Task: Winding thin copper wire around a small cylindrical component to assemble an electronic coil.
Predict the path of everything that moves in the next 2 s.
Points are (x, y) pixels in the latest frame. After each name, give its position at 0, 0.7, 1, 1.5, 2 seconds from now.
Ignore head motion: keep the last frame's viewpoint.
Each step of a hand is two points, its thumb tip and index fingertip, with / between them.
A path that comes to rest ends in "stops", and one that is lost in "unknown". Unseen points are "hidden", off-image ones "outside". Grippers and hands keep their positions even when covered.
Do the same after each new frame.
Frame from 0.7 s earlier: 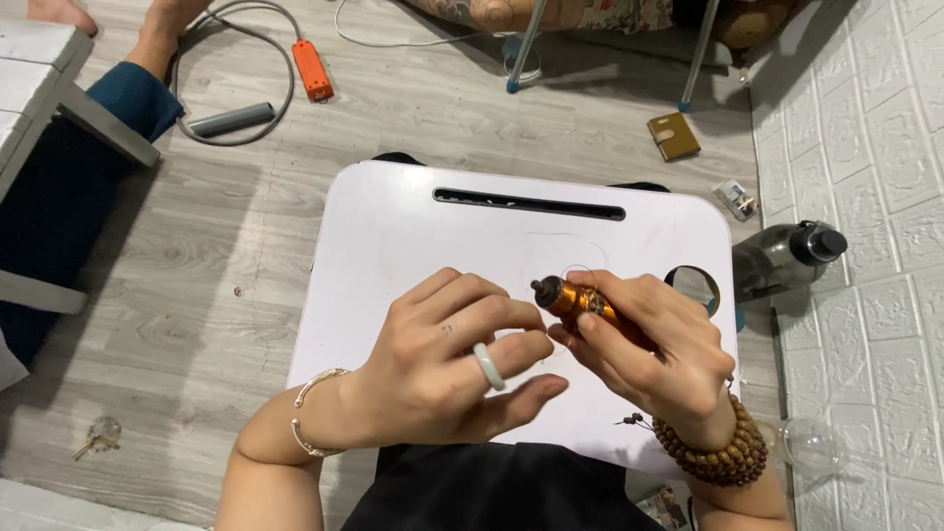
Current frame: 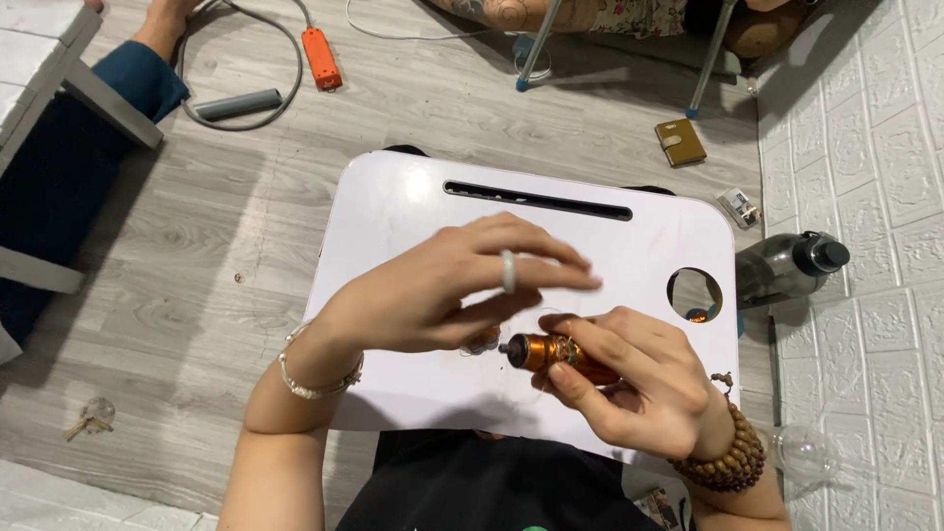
orange cylindrical spool with black tip: (556, 354) (582, 323) (596, 294) (633, 308) (633, 328)
thin wire: hidden (537, 378) (557, 355) (591, 380) (578, 414)
left hand: (516, 315)/(586, 290) (542, 338)/(529, 345) (521, 327)/(505, 328) (541, 323)/(529, 284) (605, 354)/(619, 364)
right hand: (535, 370)/(554, 373) (556, 342)/(550, 322) (574, 323)/(591, 303) (605, 330)/(642, 319) (604, 351)/(634, 348)

